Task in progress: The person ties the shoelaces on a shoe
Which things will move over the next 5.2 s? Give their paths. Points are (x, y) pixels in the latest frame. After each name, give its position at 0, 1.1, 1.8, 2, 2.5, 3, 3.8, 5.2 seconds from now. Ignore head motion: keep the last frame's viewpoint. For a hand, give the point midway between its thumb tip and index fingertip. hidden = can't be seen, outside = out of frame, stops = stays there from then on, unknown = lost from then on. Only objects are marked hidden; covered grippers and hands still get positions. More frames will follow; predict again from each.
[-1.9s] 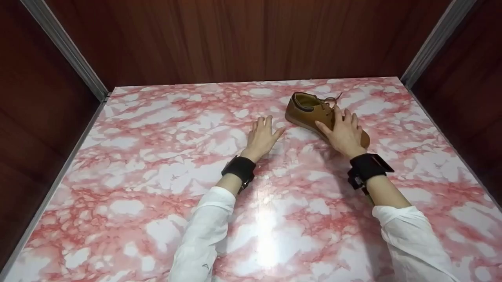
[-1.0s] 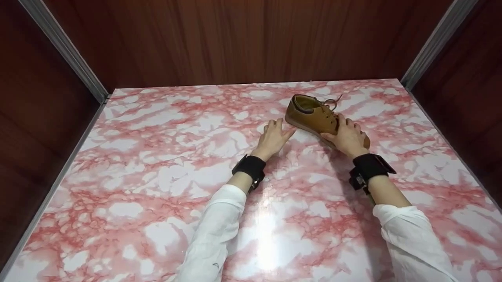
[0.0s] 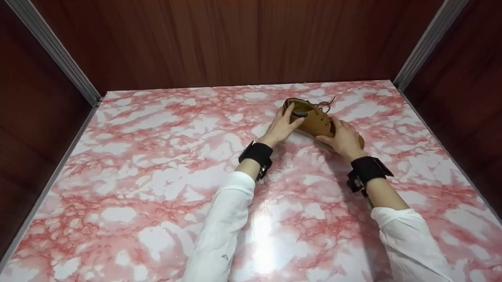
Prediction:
brown leather shoe: (316, 125) (315, 126) (313, 128) (313, 128) (304, 129) (294, 132) (288, 135) (286, 138)
brown shoelace: (322, 108) (319, 110) (318, 111) (317, 111) (309, 113) (300, 115) (292, 118) (286, 120)
left hand: (301, 108) (295, 109) (290, 106) (289, 106) (280, 109) (270, 113) (261, 115) (259, 120)
right hand: (328, 124) (330, 124) (341, 123) (339, 123) (331, 124) (321, 125) stops

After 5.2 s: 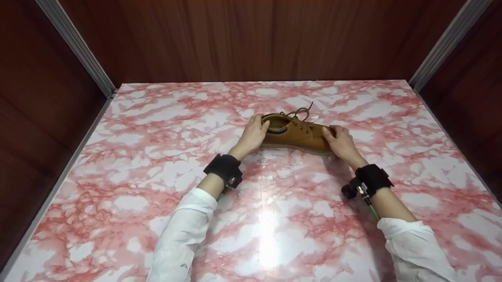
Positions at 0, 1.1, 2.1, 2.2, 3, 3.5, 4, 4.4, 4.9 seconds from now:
brown leather shoe: (297, 135) (298, 137) (296, 140) (295, 140) (294, 141) (292, 141) (290, 141) (290, 141) (286, 143)
brown shoelace: (298, 117) (293, 119) (285, 123) (285, 123) (283, 123) (278, 125) (273, 127) (274, 126) (269, 129)
left hand: (270, 115) (269, 117) (270, 134) (270, 134) (272, 127) (273, 133) (272, 136) (274, 131) (274, 135)
right hand: (332, 125) (335, 130) (331, 127) (330, 126) (317, 134) (315, 134) (311, 130) (308, 134) (303, 134)

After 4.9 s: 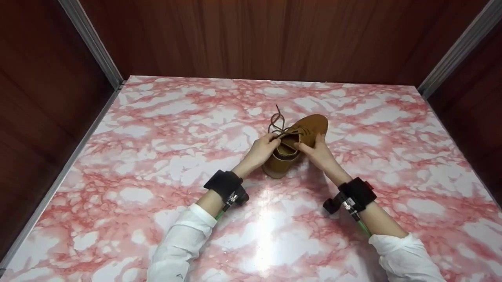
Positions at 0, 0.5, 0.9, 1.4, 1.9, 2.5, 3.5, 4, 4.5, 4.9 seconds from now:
brown leather shoe: (295, 143) (291, 145) (290, 145) (291, 146) (289, 146) (286, 148) (286, 152) stops
brown shoelace: (278, 128) (271, 132) (270, 133) (271, 132) (268, 134) (264, 137) (263, 141) (263, 142) (262, 142) (267, 142)
left hand: (284, 134) (281, 141) (283, 137) (285, 135) (283, 137) (281, 141) (281, 147) stops
right hand: (312, 135) (308, 134) (304, 136) (303, 138) (303, 138) (303, 140) (303, 144) (303, 145) (302, 140) (292, 139)

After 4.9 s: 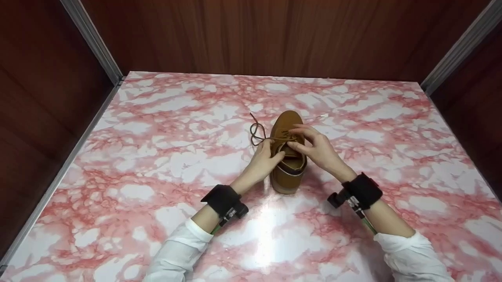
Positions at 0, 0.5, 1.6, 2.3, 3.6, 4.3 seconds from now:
brown shoelace: (269, 139) (274, 138) (318, 131) (317, 139) (312, 147) (308, 141)
left hand: (283, 144) (283, 143) (283, 144) (284, 144) (286, 129) (287, 124)
right hand: (294, 136) (290, 136) (357, 114) (358, 134) (340, 145) (319, 154)

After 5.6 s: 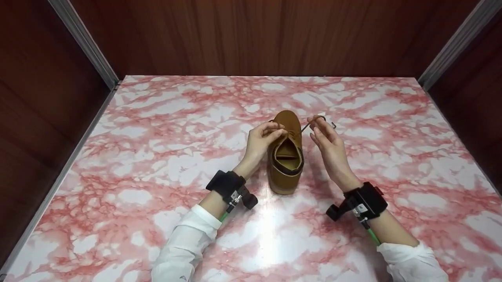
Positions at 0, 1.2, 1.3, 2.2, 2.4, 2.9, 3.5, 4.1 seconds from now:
brown shoelace: (303, 130) (299, 127) (298, 126) (290, 120) (288, 120) (277, 117) (273, 121) (284, 119)
left hand: (283, 127) (284, 125) (285, 125) (291, 125) stops
right hand: (322, 124) (312, 114) (311, 113) (292, 102) (286, 101) (275, 102) (266, 110) (284, 108)

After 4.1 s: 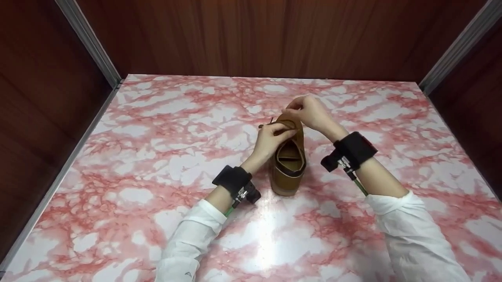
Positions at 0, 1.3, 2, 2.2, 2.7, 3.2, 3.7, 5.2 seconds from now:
brown shoelace: (287, 121) (297, 117) (303, 111) (306, 108) (310, 109) (307, 117) (302, 123) (296, 142)
right hand: (288, 110) (297, 104) (302, 87) (308, 85) (320, 84) (321, 100) (318, 112) (308, 149)

